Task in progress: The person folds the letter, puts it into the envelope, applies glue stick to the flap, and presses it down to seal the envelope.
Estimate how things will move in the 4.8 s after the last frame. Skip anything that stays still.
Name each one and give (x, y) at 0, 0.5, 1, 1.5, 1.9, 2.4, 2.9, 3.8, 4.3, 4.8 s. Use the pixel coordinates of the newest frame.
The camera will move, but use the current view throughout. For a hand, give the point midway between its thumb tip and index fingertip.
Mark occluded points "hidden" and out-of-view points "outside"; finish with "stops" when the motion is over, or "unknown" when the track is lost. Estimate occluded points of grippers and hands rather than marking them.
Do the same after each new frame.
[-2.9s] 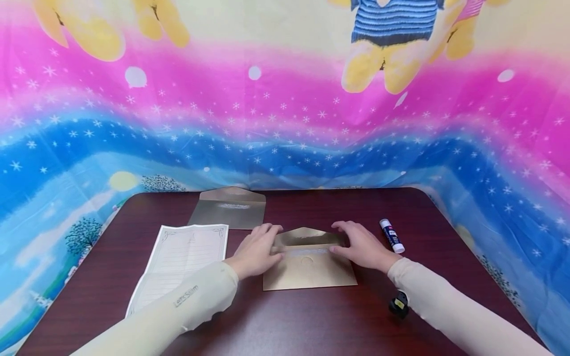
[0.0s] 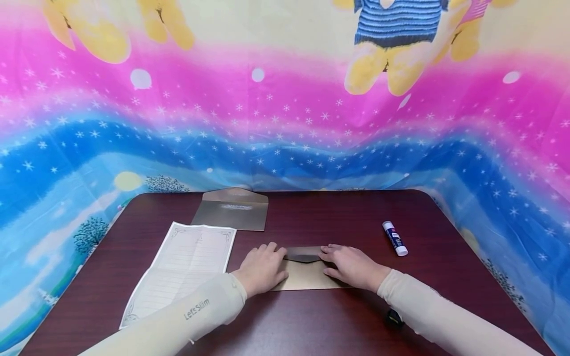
left hand: (288, 265) (311, 266) (323, 270) (318, 273) (307, 273) (296, 274) (290, 272) stops
right hand: (324, 265) (324, 264) (324, 263) (324, 265) (324, 266) (324, 266) (324, 266) (288, 275) (297, 274) (309, 274)

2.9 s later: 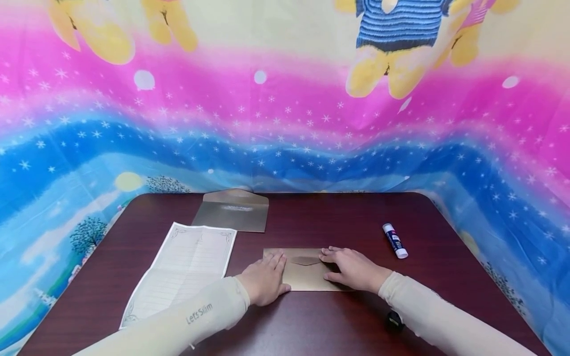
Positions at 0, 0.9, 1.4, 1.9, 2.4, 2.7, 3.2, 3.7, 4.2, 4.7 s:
right hand: (325, 268) (288, 276) (297, 276) (310, 275) (325, 274) (335, 272) (340, 272) (338, 271) (335, 274) (326, 299)

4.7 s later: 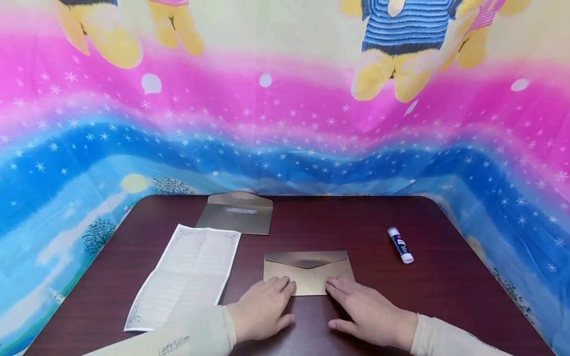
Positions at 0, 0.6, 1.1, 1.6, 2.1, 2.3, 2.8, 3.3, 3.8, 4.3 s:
gold envelope: (309, 273) (310, 270) (310, 254) (310, 241) (311, 230) (311, 227) stops
left hand: (297, 303) (295, 302) (296, 284) (300, 265) (303, 251) (303, 247) (304, 241) stops
right hand: (330, 304) (329, 305) (328, 284) (325, 264) (323, 249) (324, 245) (323, 241) stops

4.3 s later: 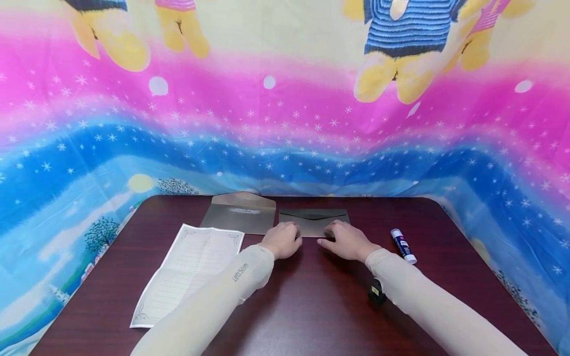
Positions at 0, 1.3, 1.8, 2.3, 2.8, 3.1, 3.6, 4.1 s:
left hand: (303, 240) (288, 254) (281, 265) (266, 271) (240, 265) (216, 260) (184, 255) (175, 258)
right hand: (325, 237) (314, 252) (304, 265) (298, 276) (295, 284) (292, 285) stops

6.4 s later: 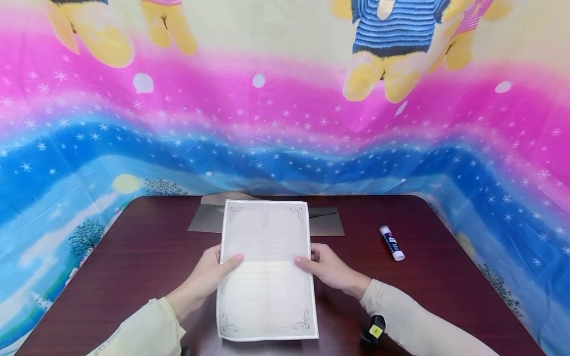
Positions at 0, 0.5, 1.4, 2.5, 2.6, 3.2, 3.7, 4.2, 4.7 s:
white letter paper: (266, 264) (278, 269) (282, 266) (286, 279) (286, 283) (286, 303) (293, 301) (291, 310) (283, 292)
left hand: (245, 251) (252, 262) (250, 260) (248, 264) (249, 266) (248, 275) (265, 278) (278, 298) (268, 279)
right hand: (294, 256) (301, 256) (313, 258) (321, 260) (322, 259) (319, 262) (311, 257) (294, 259) (312, 238)

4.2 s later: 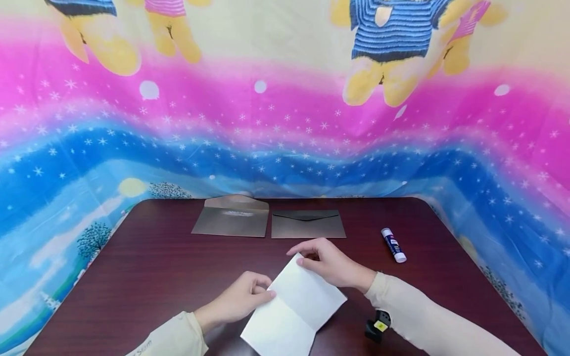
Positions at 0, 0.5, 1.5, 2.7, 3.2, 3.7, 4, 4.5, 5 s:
white letter paper: (292, 309) (284, 291) (286, 272) (288, 274) (293, 289) (299, 297) (297, 305) (295, 297) (285, 266)
left hand: (280, 299) (269, 280) (267, 269) (264, 270) (268, 276) (277, 284) (288, 297) (285, 295) (273, 271)
right hand: (295, 260) (313, 239) (306, 267) (315, 266) (313, 264) (310, 263) (300, 266) (299, 257) (300, 253)

